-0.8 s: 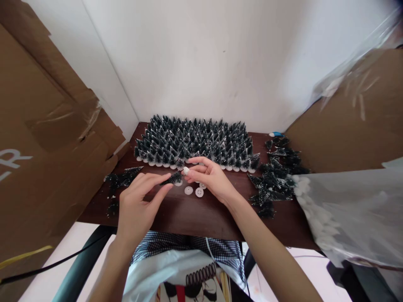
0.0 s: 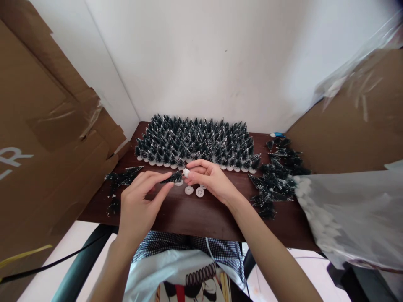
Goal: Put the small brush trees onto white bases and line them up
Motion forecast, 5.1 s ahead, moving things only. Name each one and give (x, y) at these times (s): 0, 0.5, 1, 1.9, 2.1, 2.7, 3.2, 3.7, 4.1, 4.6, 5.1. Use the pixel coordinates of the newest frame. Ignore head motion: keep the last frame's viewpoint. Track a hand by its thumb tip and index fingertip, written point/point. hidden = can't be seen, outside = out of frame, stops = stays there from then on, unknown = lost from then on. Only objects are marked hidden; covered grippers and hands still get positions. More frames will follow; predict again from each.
small green brush tree: (176, 177) (178, 178) (179, 176) (179, 165) (181, 167) (179, 170) stops
round white base: (186, 172) (188, 173) (189, 173) (183, 179) (182, 180) (181, 184) stops
left hand: (171, 182)/(173, 175) (175, 182)/(177, 176) (174, 178)/(178, 172) (179, 179)/(175, 152) (181, 181)/(180, 156) (180, 185)/(177, 155) (181, 186)/(175, 155) (180, 186)/(179, 160) (180, 184)/(178, 162) (181, 186)/(179, 161) (181, 189)/(175, 155)
right hand: (187, 175)/(187, 167) (188, 176)/(189, 167) (187, 177)/(186, 169) (181, 182)/(185, 164) (180, 184)/(184, 165) (179, 189)/(181, 169) (178, 190)/(180, 170) (178, 191)/(179, 171) (178, 190)/(179, 169) (177, 191)/(178, 164) (178, 191)/(178, 162)

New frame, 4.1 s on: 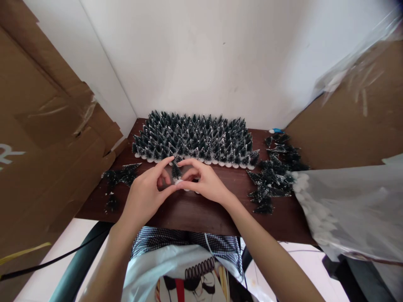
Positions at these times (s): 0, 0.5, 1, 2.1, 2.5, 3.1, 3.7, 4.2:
small green brush tree: (176, 169) (175, 170) (176, 168) (184, 161) stops
round white base: (178, 182) (176, 183) (177, 182) (187, 169) (186, 172) (186, 170) hidden hidden
left hand: (178, 181)/(175, 159) (179, 183)/(176, 157) (179, 185)/(172, 151) (176, 171)/(178, 164) (178, 163)/(180, 160) (187, 179)/(189, 176) (186, 177)/(187, 179) (186, 176)/(187, 176)
right hand: (176, 186)/(177, 166) (175, 188)/(175, 160) (176, 187)/(176, 159) (186, 171)/(182, 151) (186, 173)/(179, 156) (190, 164)/(187, 162) stops

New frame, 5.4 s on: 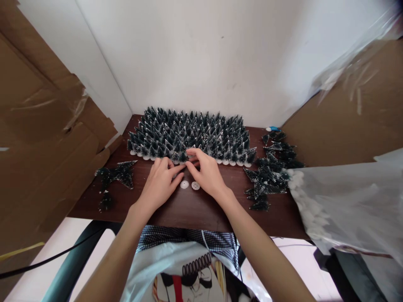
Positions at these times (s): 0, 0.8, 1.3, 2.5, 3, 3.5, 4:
small green brush tree: hidden hidden hidden hidden hidden (162, 188) (179, 169)
small green brush tree: hidden hidden hidden (126, 167) (126, 170) (148, 175) (156, 167)
small green brush tree: hidden hidden hidden (137, 180) (139, 180) (154, 176) (170, 172)
left hand: (181, 173)/(185, 166) (176, 177)/(179, 170) (155, 170)/(157, 159) (132, 162)/(133, 154) (132, 162)/(132, 152) (153, 169)/(156, 156) (163, 167)/(161, 155)
right hand: (188, 162)/(184, 153) (189, 162)/(182, 163) (185, 166)/(178, 168) (183, 169)/(177, 171) (182, 170)/(176, 173) (170, 191)/(164, 177) (175, 174)/(173, 166)

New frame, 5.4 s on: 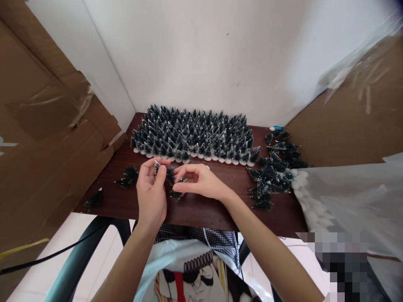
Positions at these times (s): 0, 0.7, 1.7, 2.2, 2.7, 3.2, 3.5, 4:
small green brush tree: (170, 174) (175, 170) (189, 159) (195, 154) (192, 155) (196, 152) stops
small green brush tree: (157, 169) (147, 174) (163, 175) hidden hidden hidden hidden (151, 169)
small green brush tree: (177, 193) (177, 191) hidden hidden hidden (140, 188) stops
left hand: (166, 164)/(161, 161) (156, 168)/(156, 161) (167, 177)/(171, 170) (167, 174)/(173, 167) (177, 174)/(176, 173) (176, 174)/(177, 173) (178, 176)/(181, 174) (180, 177)/(183, 175)
right hand: (172, 191)/(177, 184) (172, 189)/(179, 182) (180, 169)/(191, 169) (190, 156)/(199, 155) (188, 159)/(192, 154) (193, 154)/(195, 149) stops

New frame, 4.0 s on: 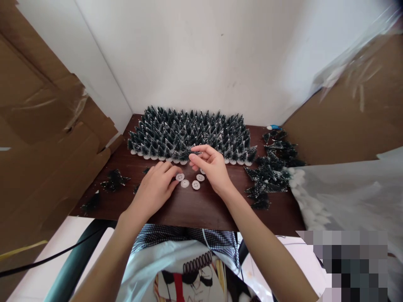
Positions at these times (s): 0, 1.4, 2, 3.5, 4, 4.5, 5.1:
small green brush tree: (191, 153) (187, 159) (187, 159) (183, 158) (184, 157) (186, 157) (192, 163)
round white base: (180, 177) (177, 166) (178, 167) (177, 167) (178, 166) (182, 165) (187, 165)
left hand: (177, 178)/(181, 176) (178, 164)/(179, 161) (179, 165)/(179, 160) (182, 171)/(161, 145) (183, 169)/(165, 145) (184, 171)/(175, 147) (177, 170)/(181, 161)
right hand: (188, 155)/(191, 151) (188, 153)/(189, 154) (188, 154)/(188, 154) (185, 158)/(185, 157) (181, 162)/(186, 155) (179, 168)/(190, 154) (191, 169)/(189, 159)

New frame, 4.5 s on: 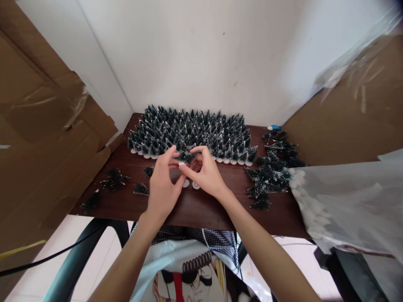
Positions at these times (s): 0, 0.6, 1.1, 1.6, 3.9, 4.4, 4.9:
small green brush tree: (186, 157) (192, 162) (193, 159) (192, 156) stops
round white base: (182, 164) (187, 165) (191, 165) (192, 163) stops
left hand: (184, 170)/(176, 146) (177, 169)/(181, 160) (155, 169)/(177, 178) (151, 177)/(168, 196) (223, 263)/(254, 220) unknown
right hand: (180, 167)/(190, 153) (191, 168)/(189, 158) (194, 160)/(192, 156) (195, 160)/(192, 152) (239, 198)/(214, 189) unknown

